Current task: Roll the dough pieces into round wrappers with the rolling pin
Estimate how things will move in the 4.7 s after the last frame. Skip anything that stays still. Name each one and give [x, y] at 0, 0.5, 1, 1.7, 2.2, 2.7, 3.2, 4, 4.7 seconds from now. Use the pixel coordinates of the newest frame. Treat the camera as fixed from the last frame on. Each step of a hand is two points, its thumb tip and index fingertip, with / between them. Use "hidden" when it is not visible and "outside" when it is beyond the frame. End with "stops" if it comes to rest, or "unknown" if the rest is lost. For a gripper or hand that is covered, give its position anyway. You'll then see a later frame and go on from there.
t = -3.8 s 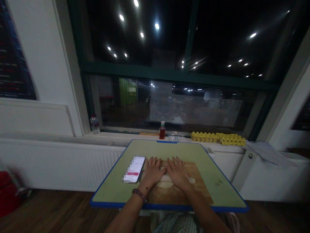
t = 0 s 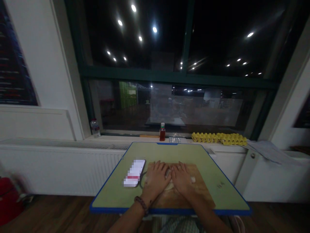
wooden rolling pin: [172, 179] [171, 174] [170, 173] [170, 173] [171, 174] [171, 175] [170, 172] [170, 170] [171, 173]
left hand: [170, 172]/[168, 167] [168, 165]/[166, 162] [167, 165]/[165, 162] [168, 164]/[166, 158] [168, 166]/[167, 164] [167, 167]/[168, 162] [166, 163]/[165, 158] unknown
right hand: [173, 171]/[171, 167] [172, 162]/[171, 160] unknown

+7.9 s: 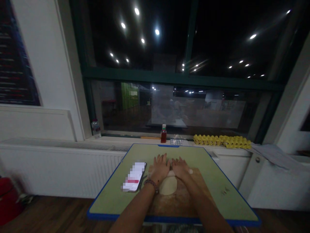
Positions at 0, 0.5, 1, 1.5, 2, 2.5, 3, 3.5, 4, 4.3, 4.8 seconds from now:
wooden rolling pin: [172, 173] [173, 182] [171, 173] [173, 181] [170, 173] [171, 172] [178, 166] stops
left hand: [169, 162]/[169, 155] [173, 174]/[174, 168] [168, 161]/[168, 156] [172, 175]/[174, 171] [167, 162]/[164, 156] [164, 160]/[164, 161] [165, 175]/[168, 165] [173, 198]/[173, 177] [177, 182]/[168, 172] [178, 185]/[168, 172] [176, 187]/[168, 172]
right hand: [170, 169]/[171, 163] [178, 178]/[174, 171] [174, 163]/[172, 160] [177, 177]/[174, 170] [172, 164]/[170, 160] [170, 174]/[168, 170] [176, 167]/[176, 165] stops

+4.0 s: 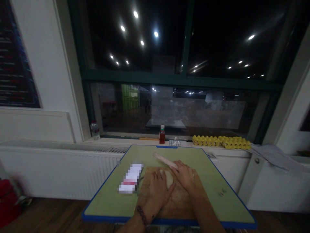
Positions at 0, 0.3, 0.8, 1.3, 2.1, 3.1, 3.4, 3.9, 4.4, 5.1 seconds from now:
wooden rolling pin: [175, 166] [175, 166] [175, 168] [172, 169] [168, 175] [168, 175] [168, 179] [168, 177] [168, 184] [168, 177]
left hand: [174, 184]/[165, 173] [175, 186]/[165, 174] [172, 189]/[165, 174] [174, 189]/[171, 182] [162, 166]/[162, 164] [164, 165]/[158, 157] [163, 173]/[162, 165] [167, 171]/[158, 159] [167, 177]/[161, 164] [163, 167]/[157, 158]
right hand: [173, 167]/[173, 166] [172, 167]/[173, 166] [172, 168]/[173, 166] [171, 171]/[171, 168] [171, 168]/[171, 166] [171, 169]/[169, 164] [171, 175]/[169, 170] [176, 168]/[175, 165] [179, 181]/[176, 173] [175, 169]/[173, 164]

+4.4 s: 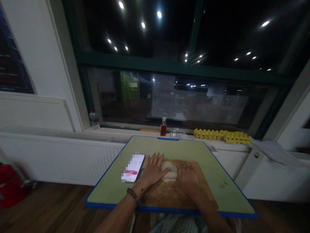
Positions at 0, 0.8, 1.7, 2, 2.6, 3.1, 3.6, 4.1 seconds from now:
wooden rolling pin: [170, 175] [169, 168] [169, 167] [170, 169] [170, 167] [171, 174] [170, 169] [171, 178]
left hand: [169, 168]/[163, 156] [165, 159]/[159, 150] [162, 154]/[158, 147] [164, 159]/[161, 153] [164, 157]/[159, 149] [167, 164]/[163, 157] [167, 160]/[162, 151] [167, 170]/[168, 159]
right hand: [181, 172]/[178, 164] [177, 161]/[174, 156] unknown

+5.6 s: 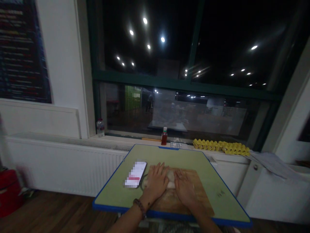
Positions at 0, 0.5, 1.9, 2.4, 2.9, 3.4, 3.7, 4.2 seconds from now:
wooden rolling pin: [171, 185] [171, 186] [169, 179] [172, 181] [175, 182] [182, 171] [182, 171] [176, 174]
left hand: [166, 178]/[168, 169] [167, 177]/[168, 168] [170, 171]/[167, 165] [178, 179]/[176, 168] [168, 172]/[170, 163] [165, 175]/[167, 169] [169, 178]/[167, 171] [158, 172]/[157, 172]
right hand: [176, 181]/[174, 173] [176, 179]/[173, 171] [170, 168]/[167, 160] [178, 176]/[173, 170] [175, 185]/[173, 176] [186, 175]/[184, 173] [186, 175]/[185, 173] [181, 178]/[180, 175]

